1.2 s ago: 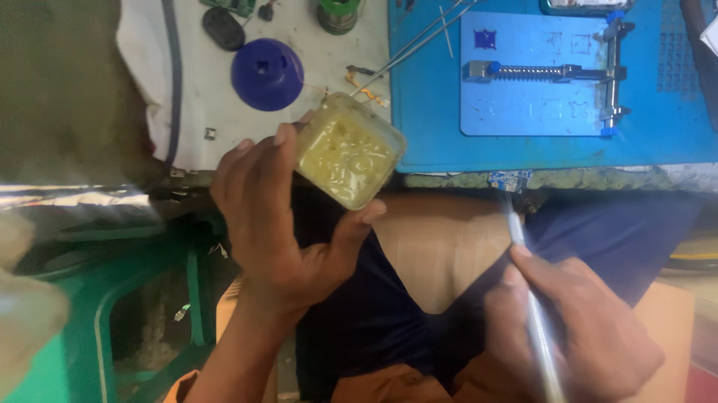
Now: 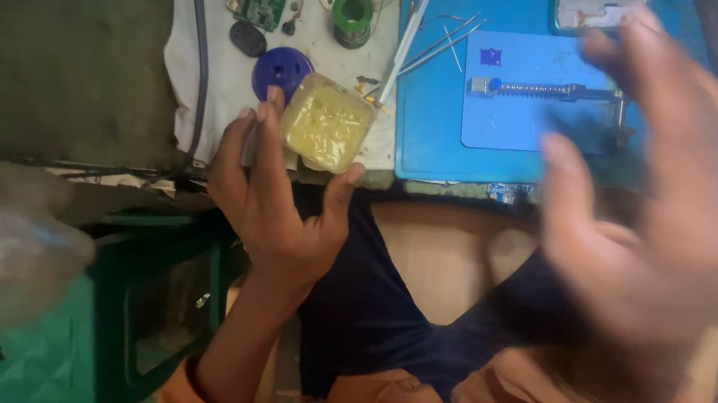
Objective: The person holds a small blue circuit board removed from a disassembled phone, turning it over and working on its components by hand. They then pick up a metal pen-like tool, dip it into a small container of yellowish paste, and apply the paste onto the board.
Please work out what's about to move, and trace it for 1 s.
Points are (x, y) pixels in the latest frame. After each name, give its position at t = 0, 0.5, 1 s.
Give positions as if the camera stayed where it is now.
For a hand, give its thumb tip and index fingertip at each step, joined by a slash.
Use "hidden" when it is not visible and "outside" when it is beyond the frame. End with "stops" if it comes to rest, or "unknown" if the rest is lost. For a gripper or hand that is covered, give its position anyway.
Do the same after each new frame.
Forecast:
small clear container of yellow paste: (326, 123) (313, 99) (308, 60)
left hand: (358, 162)/(269, 107) (338, 138)/(244, 77) (369, 169)/(330, 126)
right hand: (552, 152)/(629, 64) (663, 233)/(685, 207) (698, 124)/(715, 81)

